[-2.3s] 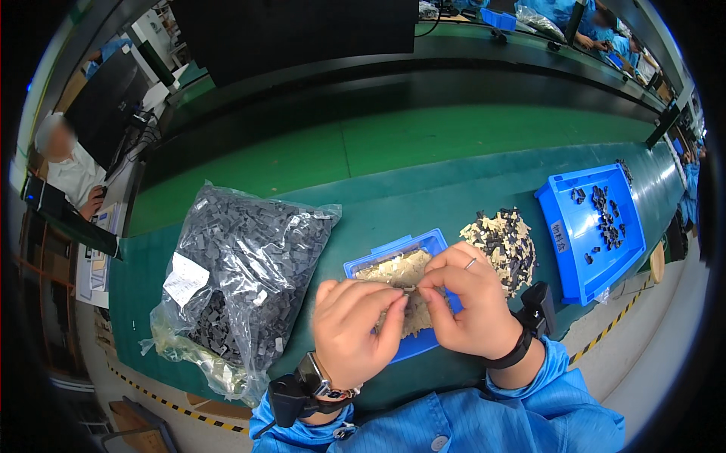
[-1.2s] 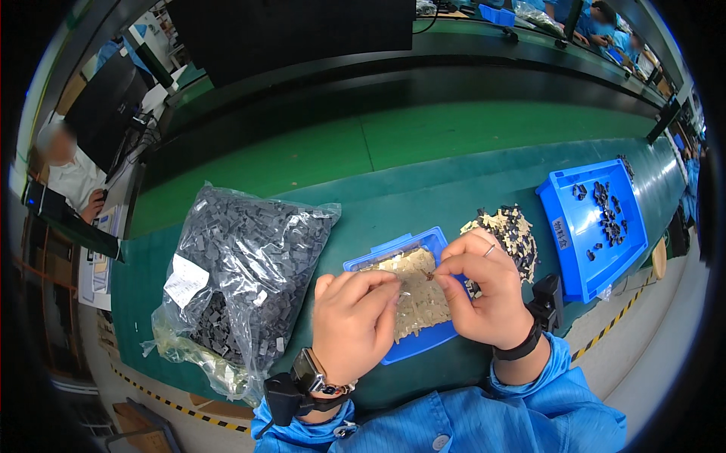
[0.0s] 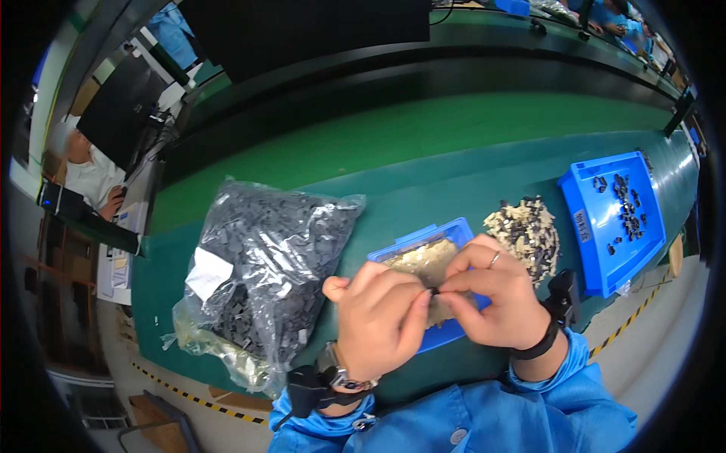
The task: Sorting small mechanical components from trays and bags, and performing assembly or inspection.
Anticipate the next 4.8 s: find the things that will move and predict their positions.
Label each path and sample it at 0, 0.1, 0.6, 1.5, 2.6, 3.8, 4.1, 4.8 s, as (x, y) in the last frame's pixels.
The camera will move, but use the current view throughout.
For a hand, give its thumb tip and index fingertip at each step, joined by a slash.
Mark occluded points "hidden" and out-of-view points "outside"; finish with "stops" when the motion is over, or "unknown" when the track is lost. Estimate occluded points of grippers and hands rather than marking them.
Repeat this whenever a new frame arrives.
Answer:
small black adhesive flex strip: (434, 291) (441, 291) (454, 279) (451, 275) (440, 282) (442, 285) (442, 285) (426, 297)
small dark gray plastic piece: hidden hidden hidden hidden (435, 294) (430, 291) (432, 290) (420, 304)
left hand: (418, 297)/(416, 301) (426, 299)/(423, 297) (234, 325)/(232, 318) (232, 317)/(228, 311) (414, 295)/(424, 285) (409, 290)/(418, 284) (410, 290)/(418, 287) (412, 301)/(409, 302)
right hand: (442, 302)/(445, 292) (449, 293)/(454, 289) (465, 284)/(470, 282) (466, 280)/(469, 276) (443, 299)/(444, 269) (449, 298)/(449, 293) (449, 298)/(449, 292) (430, 314)/(435, 308)

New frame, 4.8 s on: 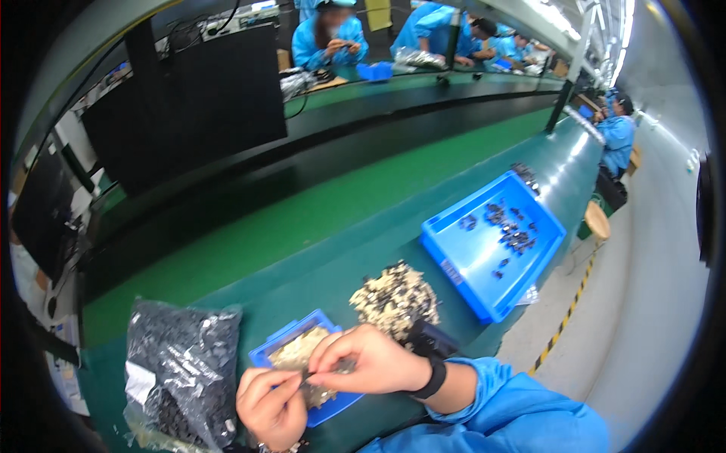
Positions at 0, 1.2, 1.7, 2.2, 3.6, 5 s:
small black adhesive flex strip: (309, 374) (323, 419) hidden hidden hidden hidden
small dark gray plastic piece: (305, 379) (321, 419) hidden hidden hidden hidden
small black adhesive flex strip: hidden hidden hidden hidden (398, 271) (315, 368)
left hand: (297, 378)/(294, 380) (321, 419)/(285, 400) (249, 389)/(258, 390) (242, 370)/(255, 386) (259, 365)/(268, 383) (313, 378)/(312, 374)
right hand: (317, 385)/(320, 381) (323, 425)/(306, 410) (468, 235)/(474, 276) (402, 299)/(406, 287) (405, 258)/(401, 263) (329, 371)/(324, 369)

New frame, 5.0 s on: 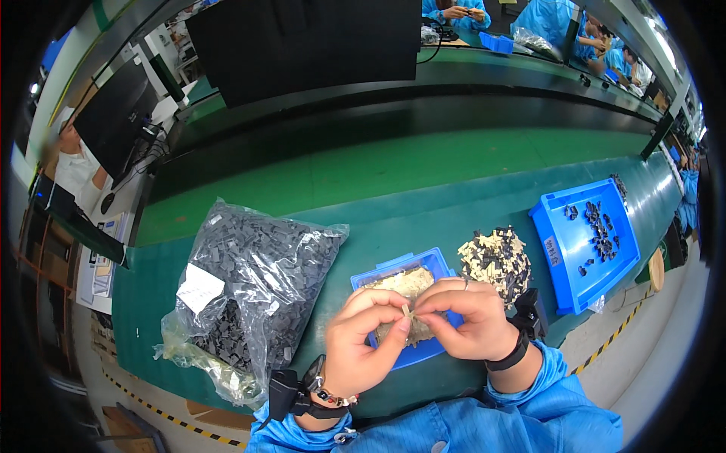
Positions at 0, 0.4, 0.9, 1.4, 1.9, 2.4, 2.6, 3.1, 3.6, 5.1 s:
small black adhesive flex strip: (410, 311) hidden hidden hidden (406, 311) (408, 302) (405, 302) (408, 323) (412, 312) (396, 298)
left hand: (404, 322)/(403, 318) (407, 326)/(407, 319) (406, 325)/(406, 319) (406, 324)/(403, 319) (404, 323)/(400, 319) (397, 317)/(390, 314) (392, 315)/(388, 311) (408, 339)/(407, 333) (408, 324)/(405, 316) (382, 308)/(381, 303)
right hand: (423, 317)/(422, 314) (420, 323)/(413, 314) (418, 321)/(412, 314) (421, 318)/(415, 311) (418, 322)/(411, 313) (428, 308)/(424, 301) (426, 309)/(422, 302) (417, 328)/(406, 318) (428, 316)/(423, 308) (428, 312)/(419, 305)

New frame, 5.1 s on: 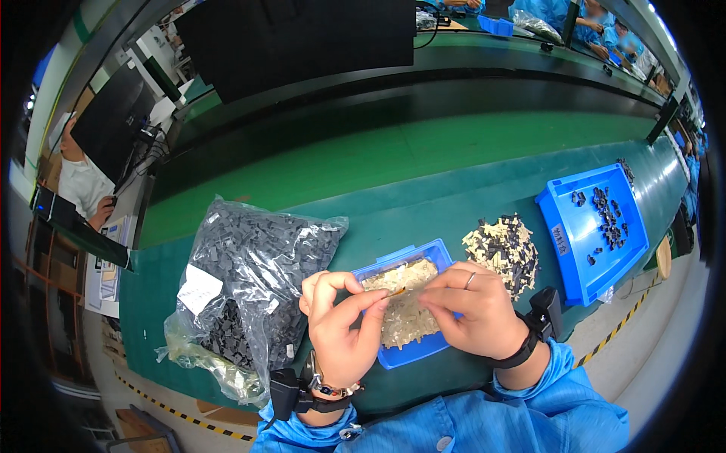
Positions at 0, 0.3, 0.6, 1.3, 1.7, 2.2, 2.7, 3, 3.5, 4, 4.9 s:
small black adhesive flex strip: (397, 292) (415, 342) (416, 362) (415, 358) (418, 349) (413, 313) (408, 299) (406, 296) (404, 309) (418, 301) (414, 287)
left hand: (383, 303)/(381, 297) (410, 332)/(371, 314) (417, 350)/(369, 321) (413, 349)/(362, 327) (416, 341)/(358, 324) (415, 332)/(412, 317) (401, 318)/(399, 309) (394, 311)/(389, 307) (401, 328)/(394, 322) (394, 343)/(380, 328) (225, 344)/(222, 344)
right hand: (431, 306)/(421, 299) (433, 309)/(424, 299) (424, 365)/(417, 357) (421, 355)/(416, 346) (425, 342)/(427, 343) (424, 315)/(428, 311) (428, 312)/(424, 303) (429, 304)/(422, 293) (423, 321)/(413, 313) (437, 305)/(434, 299) (429, 307)/(426, 291)

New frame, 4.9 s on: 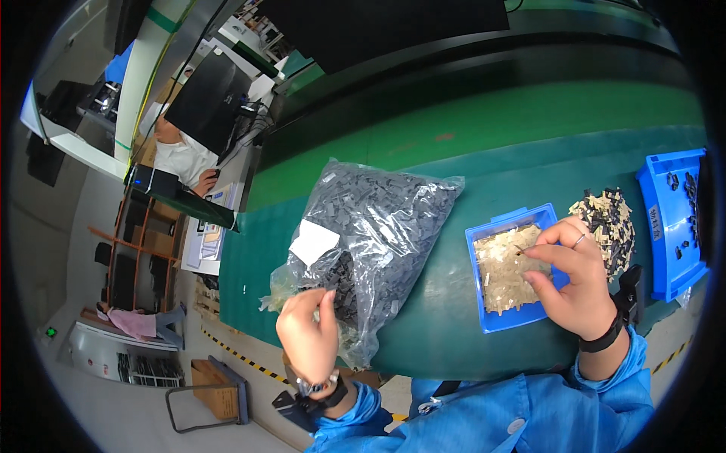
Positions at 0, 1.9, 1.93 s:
left hand: (329, 297)/(325, 297) (494, 273)/(505, 266) (495, 273)/(505, 266)
right hand: (531, 274)/(531, 256) (530, 277)/(530, 277) (530, 277)/(529, 276)

